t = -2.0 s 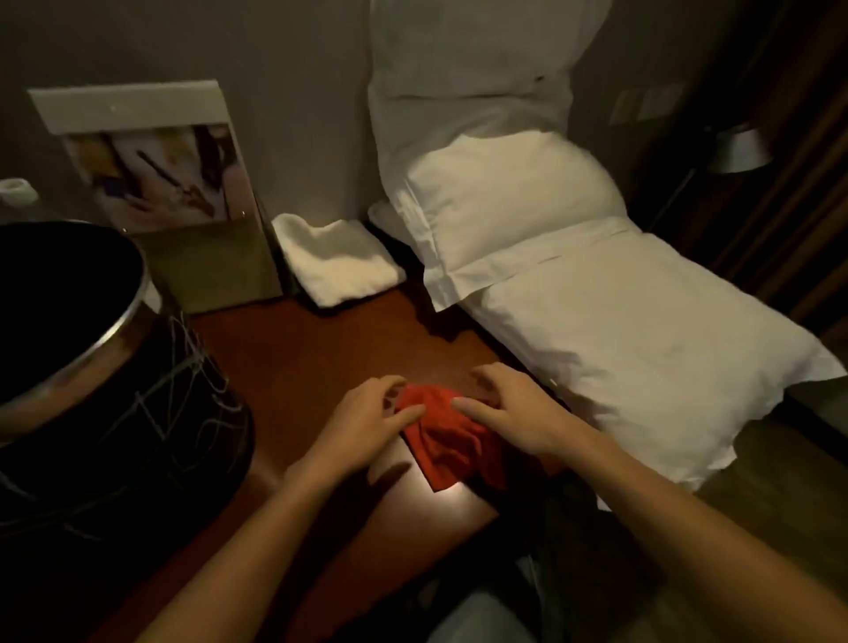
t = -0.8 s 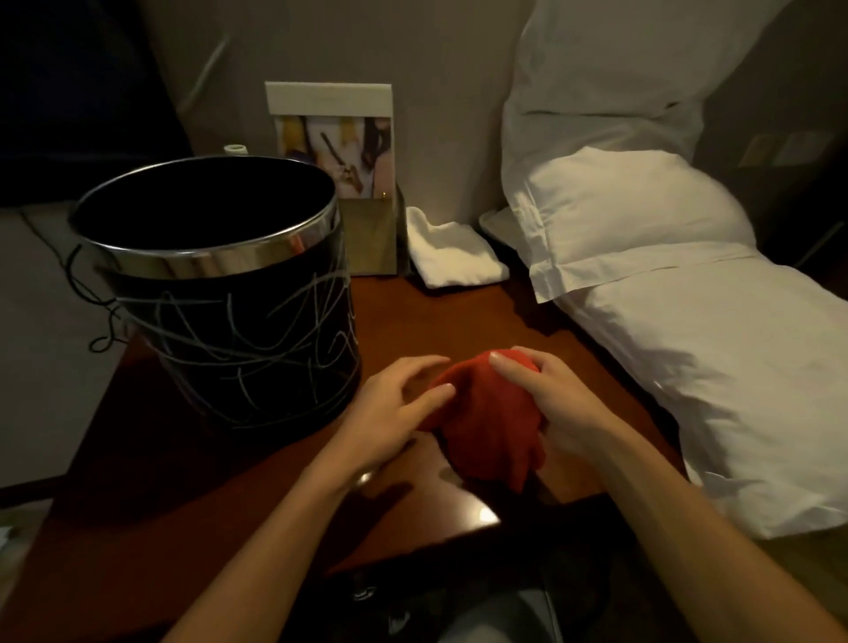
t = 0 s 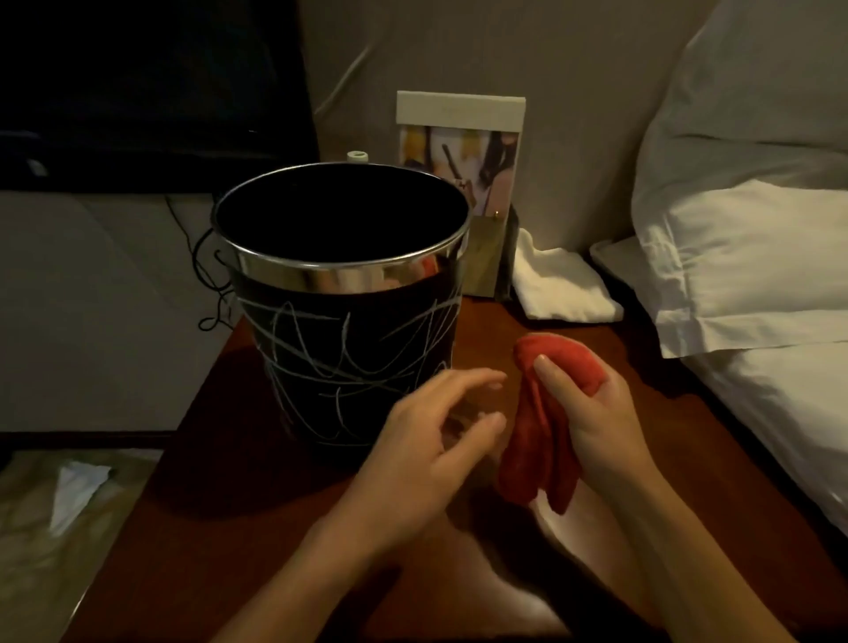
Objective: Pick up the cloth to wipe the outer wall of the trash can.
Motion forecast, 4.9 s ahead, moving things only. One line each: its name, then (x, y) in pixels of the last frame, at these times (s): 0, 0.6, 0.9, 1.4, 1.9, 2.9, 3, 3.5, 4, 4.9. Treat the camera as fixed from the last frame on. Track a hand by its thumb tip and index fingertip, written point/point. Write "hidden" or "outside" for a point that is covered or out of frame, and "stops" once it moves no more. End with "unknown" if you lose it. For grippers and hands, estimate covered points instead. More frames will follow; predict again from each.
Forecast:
red cloth: (546, 414) (566, 418) (557, 410) (522, 279) (519, 296) (486, 284) (481, 288) (454, 306) (472, 282) (494, 273)
black trash can with silver rim: (348, 305) (348, 305) (359, 317) (391, 299) (399, 292) (401, 292) (401, 293) (401, 292) (403, 289) (409, 290)
left hand: (503, 411)/(512, 369) (413, 262)/(413, 231) (385, 254)/(375, 262) (388, 224)/(373, 237) (386, 211)/(387, 212) (407, 238)/(399, 228) (408, 236)/(400, 210) (407, 234)/(399, 225) (410, 235)/(400, 221) (427, 231)/(421, 231)
right hand: (539, 358)/(528, 340) (537, 349)/(529, 337) (522, 343)/(519, 333) (508, 241)/(502, 227) (488, 257)/(492, 244) (459, 268)/(469, 249) (451, 278)/(459, 257) (435, 292)/(444, 269) (450, 267)/(464, 248) (477, 247)/(489, 237)

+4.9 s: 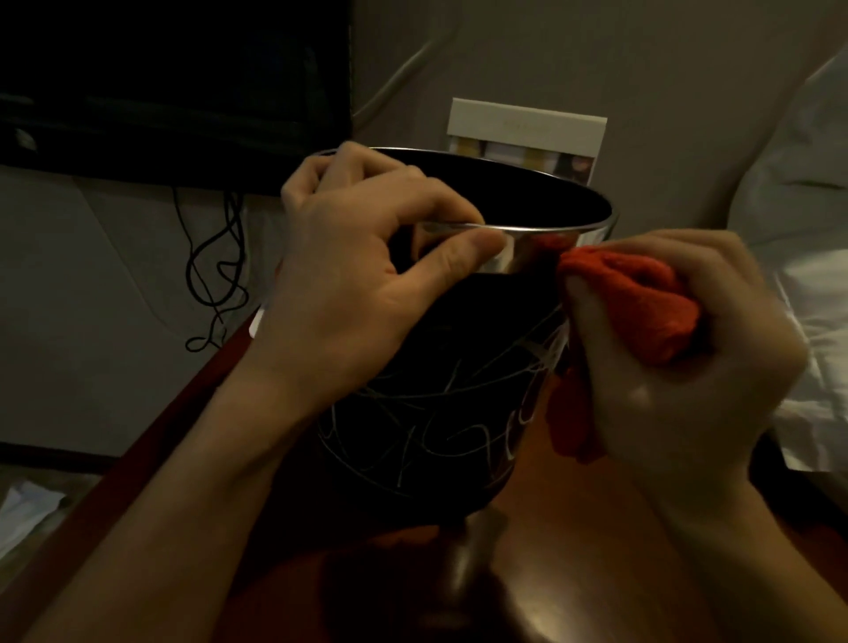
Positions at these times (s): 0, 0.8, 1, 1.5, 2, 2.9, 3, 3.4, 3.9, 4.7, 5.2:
red cloth: (623, 316) (593, 326) (522, 370) (541, 355) (562, 339) (473, 374) (451, 400) (506, 374) (629, 316) (505, 380) (543, 354)
left hand: (508, 231)/(498, 230) (479, 222)/(474, 214) (469, 216)/(463, 213) unknown
right hand: (577, 272)/(598, 259) (540, 298)/(564, 273) (482, 346)/(503, 308) unknown

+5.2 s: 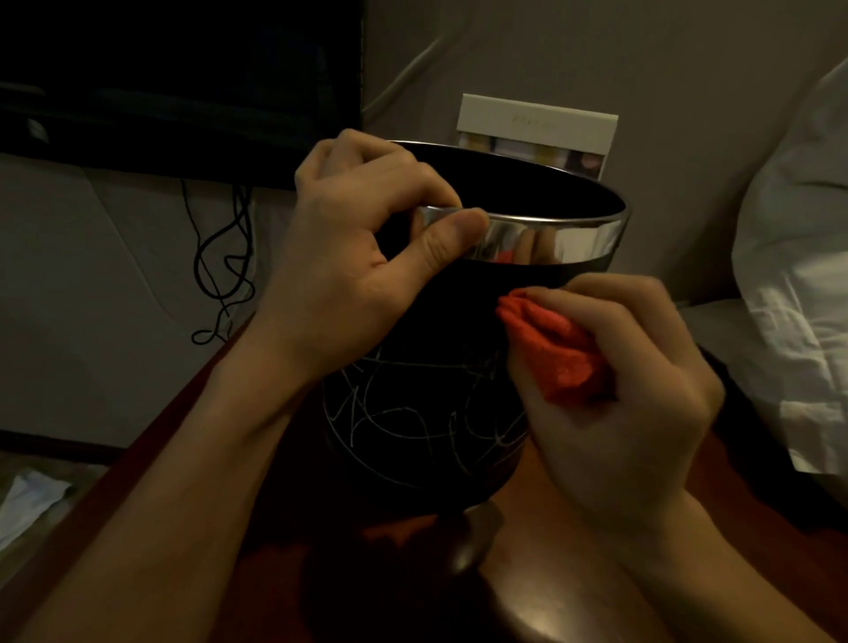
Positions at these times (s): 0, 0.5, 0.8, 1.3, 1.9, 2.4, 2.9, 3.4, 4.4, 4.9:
red cloth: (556, 349) (521, 372) (640, 311) (536, 358) (545, 362) (541, 366) (623, 320) (591, 335) (533, 356) (586, 354)
left hand: (480, 204)/(462, 217) (473, 204)/(456, 219) (524, 221)/(500, 231) (491, 217)/(461, 215) (482, 209)/(452, 211) (464, 205)/(440, 208) (475, 211)/(450, 208) (473, 211)/(440, 210) (472, 212)/(441, 213) (543, 233)/(518, 222)
right hand: (516, 322)/(538, 293) (498, 335)/(516, 308) (599, 270)/(619, 255) (503, 331)/(518, 301) (505, 331)/(527, 304) (500, 338)/(515, 308) (583, 281)/(598, 265) (548, 304)/(568, 283) (495, 329)/(518, 301) (526, 318)/(550, 289)

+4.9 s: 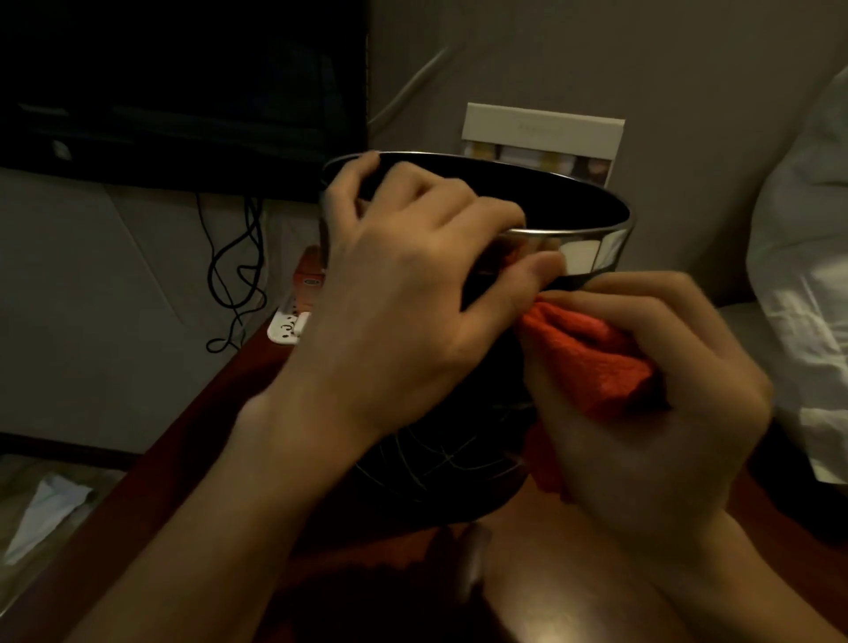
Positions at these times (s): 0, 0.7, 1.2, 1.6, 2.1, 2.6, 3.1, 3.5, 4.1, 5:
red cloth: (587, 363) (504, 398) (576, 349) (601, 337) (612, 349) (567, 369) (558, 364) (590, 347) (685, 321) (558, 352)
left hand: (540, 243)/(517, 232) (487, 226)/(477, 215) (488, 226)/(475, 216) (488, 227)/(476, 214) (460, 201)/(459, 227) (503, 241)/(469, 239) (487, 234)/(454, 234) (486, 233)/(451, 231) (522, 252)/(525, 233) (515, 240)/(517, 217)
right hand: (526, 327)/(550, 298) (475, 367)/(495, 335) (535, 318)/(555, 295) (555, 301)/(579, 280) (550, 316)/(585, 282) (526, 339)/(549, 306) (521, 334)/(543, 308) (547, 314)/(569, 284) (628, 272)/(671, 252) (524, 325)/(543, 294)

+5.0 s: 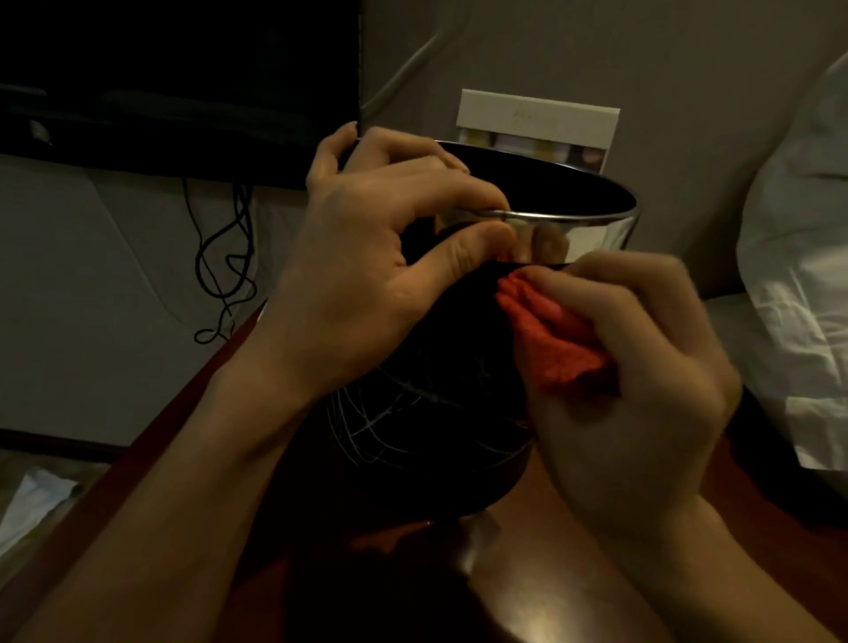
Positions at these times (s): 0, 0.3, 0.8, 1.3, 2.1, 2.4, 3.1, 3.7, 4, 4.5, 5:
red cloth: (553, 338) (577, 342) (526, 359) (510, 366) (556, 354) (595, 332) (584, 347) (548, 362) (567, 352) (547, 355) (551, 361)
left hand: (510, 222)/(513, 199) (456, 189)/(459, 199) (496, 191)/(486, 205) (494, 221)/(466, 194) (487, 217)/(458, 194) (502, 219)/(479, 212) (516, 223)/(506, 216) (490, 213)/(478, 200) (481, 214)/(471, 196) (467, 212)/(459, 192) (475, 213)/(476, 201)
right hand: (518, 310)/(538, 279) (536, 305)/(556, 275) (494, 328)/(513, 291) (483, 337)/(505, 300) (498, 316)/(527, 297) (558, 277)/(576, 274) (567, 278)/(562, 288) (583, 278)/(568, 274) (518, 305)/(551, 283) (497, 318)/(527, 290) (497, 324)/(525, 296)

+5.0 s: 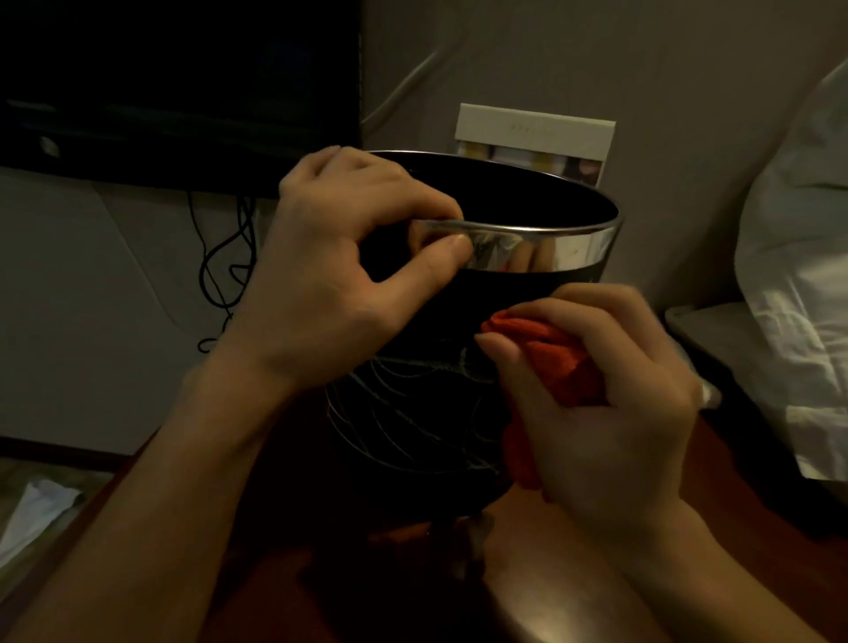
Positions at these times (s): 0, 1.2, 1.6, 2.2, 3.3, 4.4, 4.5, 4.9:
red cloth: (546, 371) (585, 348) (562, 355) (637, 326) (611, 323) (572, 348) (617, 326) (612, 326)
left hand: (470, 229)/(471, 217) (471, 231)/(462, 213) (468, 230)/(461, 210) (517, 236)/(499, 232) (470, 223)/(444, 214) (474, 226)/(467, 201) (475, 225)/(467, 201) (464, 225)/(457, 204)
right hand: (493, 335)/(520, 308) (535, 303)/(558, 294) (513, 318)/(542, 302) (602, 269)/(619, 274) (570, 272)/(595, 274) (524, 310)/(551, 308) (572, 280)/(596, 285) (566, 282)/(586, 288)

